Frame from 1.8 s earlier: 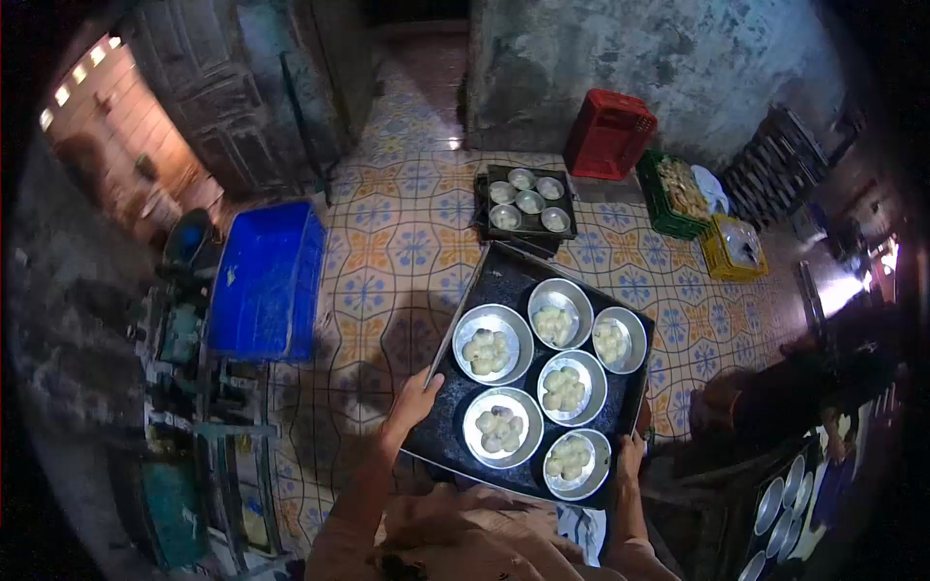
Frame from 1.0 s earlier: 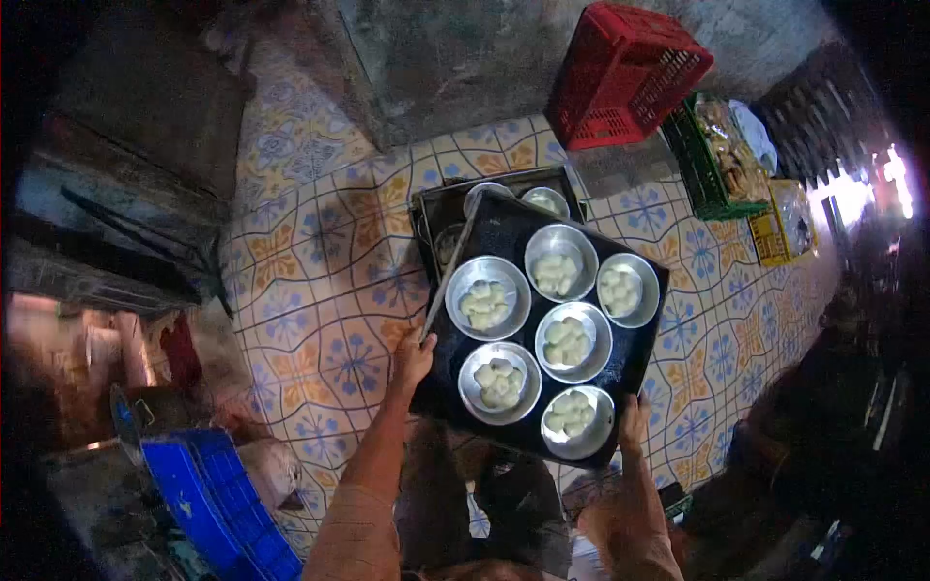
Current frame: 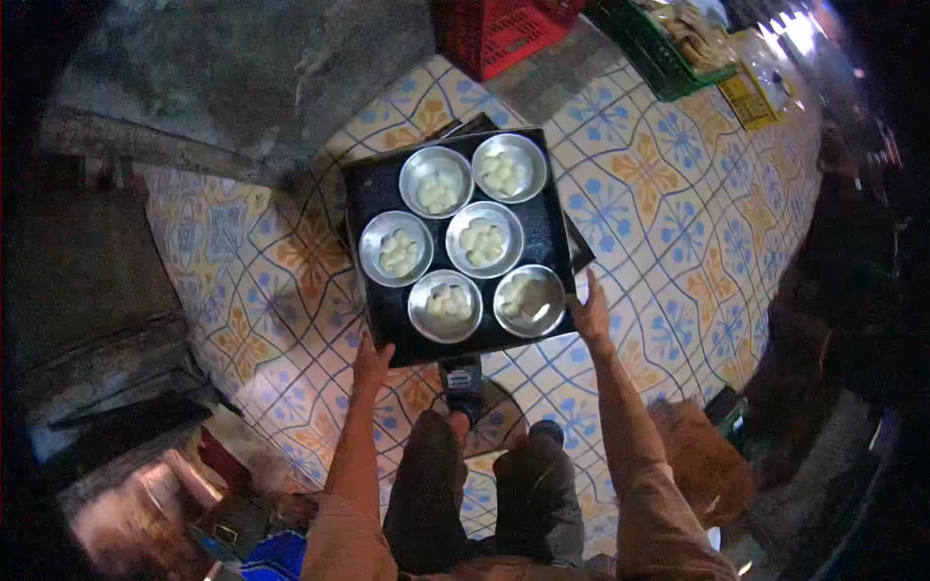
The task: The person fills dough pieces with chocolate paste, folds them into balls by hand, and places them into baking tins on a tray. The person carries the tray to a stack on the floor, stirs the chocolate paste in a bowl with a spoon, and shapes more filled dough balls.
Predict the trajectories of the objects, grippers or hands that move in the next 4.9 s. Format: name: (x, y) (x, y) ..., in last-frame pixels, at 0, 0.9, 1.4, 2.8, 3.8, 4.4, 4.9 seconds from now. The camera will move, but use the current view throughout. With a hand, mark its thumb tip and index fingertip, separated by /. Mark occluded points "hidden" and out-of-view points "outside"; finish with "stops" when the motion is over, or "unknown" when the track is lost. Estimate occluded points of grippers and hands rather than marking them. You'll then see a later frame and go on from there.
black baking tray with six tins of dough balls: (461, 244) outside hidden hidden hidden hidden hidden
left hand: (391, 341)/(379, 326) outside (645, 580)/(643, 575) (737, 557)/(735, 554) (741, 551)/(738, 550) (810, 527)/(807, 526) (863, 462)/(867, 458)
right hand: (569, 296)/(590, 269) outside outside (749, 561)/(746, 559) (834, 498)/(834, 494) (861, 454)/(861, 451) (867, 453)/(867, 447)

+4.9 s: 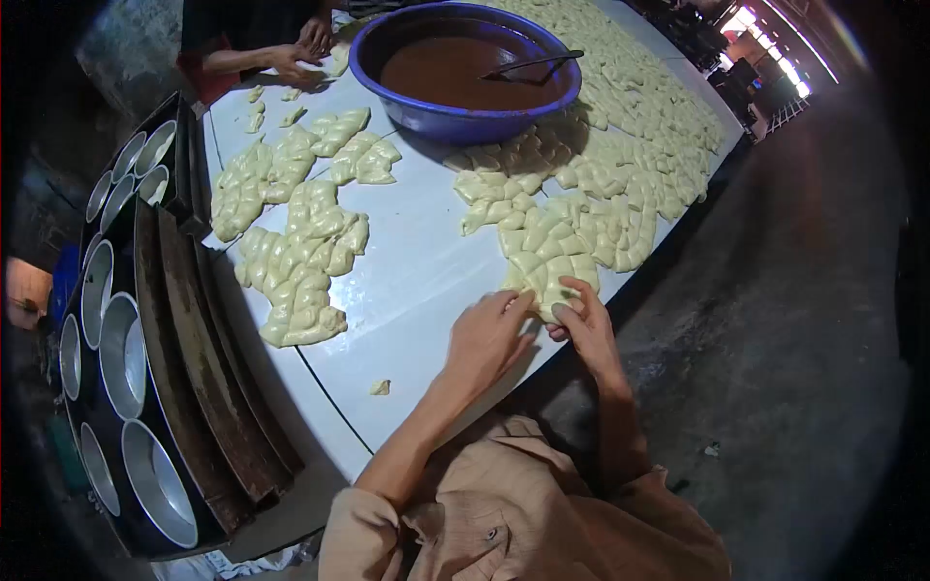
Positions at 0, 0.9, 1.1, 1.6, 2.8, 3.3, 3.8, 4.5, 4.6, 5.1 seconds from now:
pale dough piece: (554, 308) (567, 275) (563, 221) (532, 219) (492, 94) (484, 168) (412, 235) (431, 270) (424, 279) (434, 304)
left hand: (532, 334)/(529, 300) (526, 303)/(523, 291) (547, 310)/(511, 264) (532, 232)/(483, 208) (507, 197)/(489, 190) (467, 178)/(480, 172) (417, 240)/(397, 233) (429, 264)/(424, 247) (438, 269)/(427, 257) (426, 306)/(415, 292)
right hand: (561, 304)/(557, 288) (564, 275)/(555, 273) (581, 211)/(554, 208) (537, 223)/(528, 205) (492, 90)/(495, 96) (489, 127)/(481, 136) (431, 240)/(421, 229) (424, 251)/(432, 240) (424, 253)/(433, 250) (457, 250)/(447, 246)

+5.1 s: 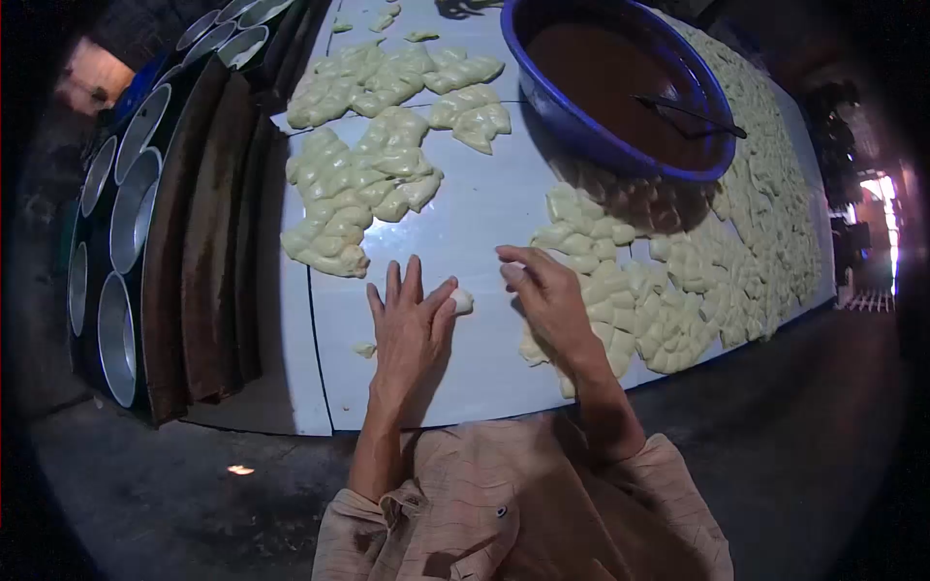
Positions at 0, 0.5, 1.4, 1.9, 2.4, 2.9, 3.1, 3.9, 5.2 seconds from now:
pale dough piece: hidden (550, 346) (578, 335) (577, 337) (599, 305) (610, 271) (640, 249) (600, 121) (484, 251)
left hand: (450, 304)/(448, 282) (510, 345)/(534, 312) (559, 352)/(564, 324) (560, 354)/(562, 332) (571, 366)/(568, 294) (618, 277)/(580, 206) (686, 277)/(641, 176) (580, 252)/(574, 237) (470, 229)/(475, 223)
right hand: (510, 272)/(503, 260) (559, 358)/(552, 342) (572, 341)/(569, 329) (567, 343)/(564, 333) (624, 321)/(608, 286) (611, 280)/(617, 258) (672, 238)/(660, 222) (604, 117)/(602, 123) (485, 252)/(481, 243)

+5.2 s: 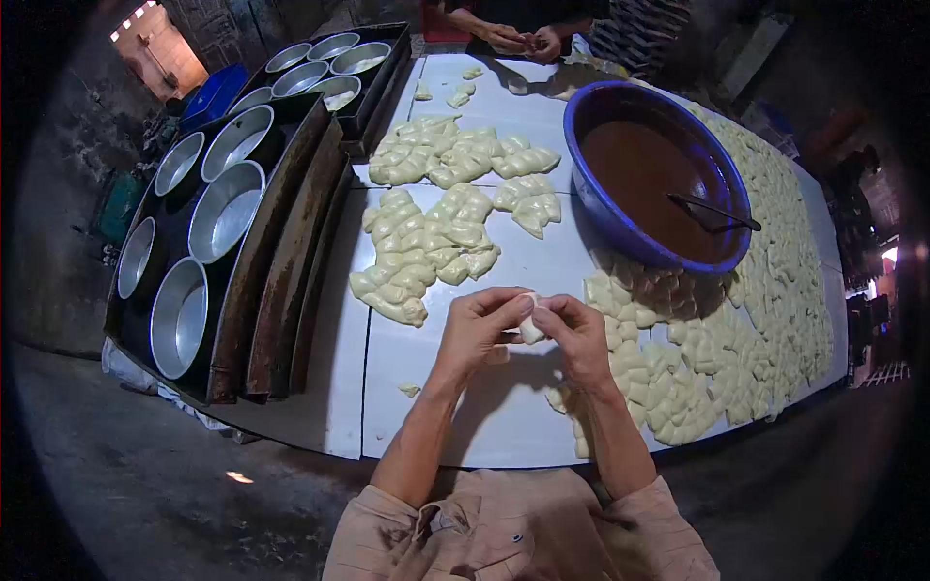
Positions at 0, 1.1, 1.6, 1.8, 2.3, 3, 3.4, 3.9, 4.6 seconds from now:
pale dough piece: (530, 320) (499, 333) stops
pale dough piece: hidden hidden (598, 381) (620, 379) (600, 375) (539, 434) (545, 383) (597, 310) (646, 228)
left hand: (526, 299)/(528, 295) (480, 333)/(479, 317) (570, 410)/(583, 370) (605, 412)/(610, 366) (590, 394)/(588, 343) (469, 380)/(469, 371) (432, 408)/(393, 362) (652, 367)/(642, 307) (603, 299)/(599, 289)
right hand: (534, 319)/(531, 312) (529, 328)/(524, 314) (598, 382)/(605, 362) (635, 365)/(623, 353) (610, 372)/(609, 356) (533, 459)/(519, 438) (546, 390)/(544, 367) (631, 342)/(630, 322) (650, 227)/(648, 230)

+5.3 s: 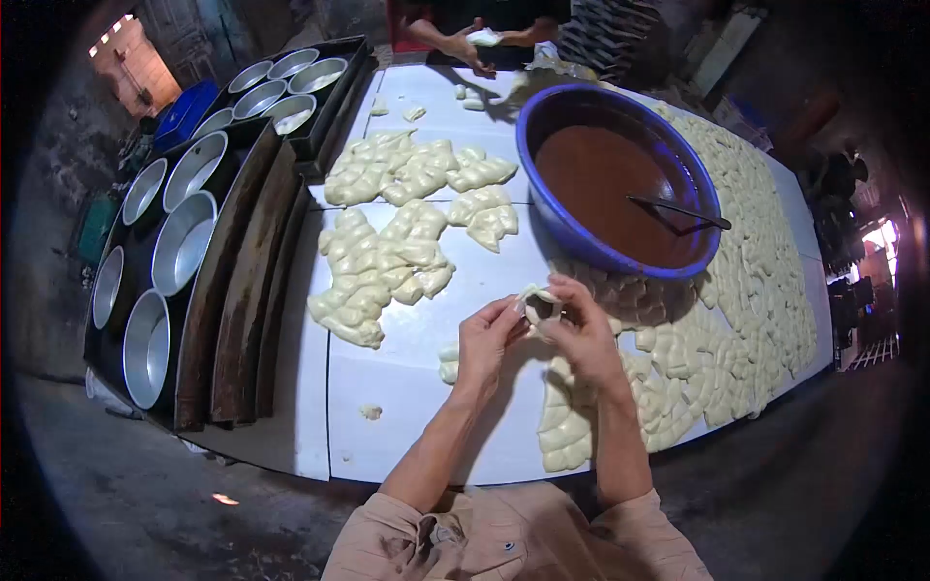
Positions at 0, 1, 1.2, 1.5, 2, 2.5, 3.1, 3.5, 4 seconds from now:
pale dough piece: (539, 309) (505, 345) (499, 369) (474, 392) (466, 354) (474, 362) stops
pale dough piece: hidden hidden hidden hidden hidden (577, 451) (611, 466) (611, 469) (639, 494)
left hand: (519, 304)/(524, 298) (492, 348)/(501, 335) (491, 364)/(507, 355) (470, 372)/(481, 366) (463, 378)/(453, 341) (493, 412)/(498, 393) (557, 447)/(569, 440) (593, 479)/(614, 453) (544, 469)/(567, 455)
right hand: (545, 320)/(549, 291) (503, 353)/(512, 337) (496, 362)/(510, 357) (479, 406)/(487, 379) (469, 361)/(476, 359) (574, 437)/(585, 437) (620, 468)/(617, 463) (601, 467)/(610, 461) (627, 497)/(629, 483)

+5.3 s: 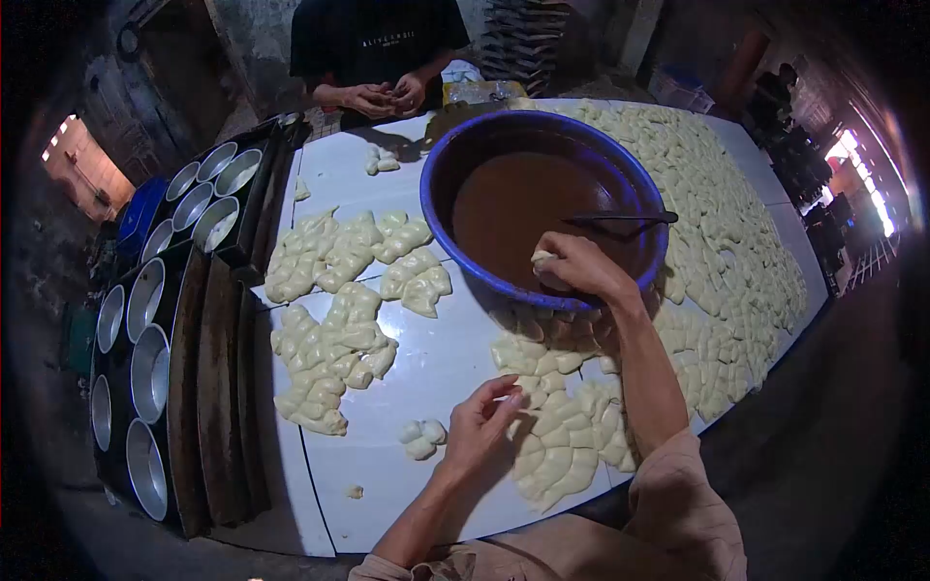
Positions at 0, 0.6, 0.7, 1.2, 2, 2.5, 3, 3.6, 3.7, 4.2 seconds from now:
pale dough piece: (545, 263) (543, 273) (532, 294) (449, 405) (422, 457) (399, 490) (400, 454) stops
pale dough piece: hidden hidden hidden hidden hidden hidden hidden (576, 499) (583, 499) (602, 496)
left hand: (518, 400)/(514, 380) (512, 389)/(516, 371) (505, 371)/(513, 353) (430, 410)/(436, 397) (413, 457)/(421, 443) (385, 477)/(395, 467) (400, 457)/(378, 427) (537, 507)/(550, 486) (548, 502)/(560, 483) (553, 503)/(569, 480)
right hand: (541, 264)/(541, 260) (530, 253)/(529, 259) (527, 263)/(524, 269) (452, 428)/(452, 387) (425, 465)/(429, 445) (409, 502)/(406, 487) (500, 467)/(500, 465) (592, 490)/(582, 492) (591, 493)/(584, 497) (589, 497)/(594, 490)

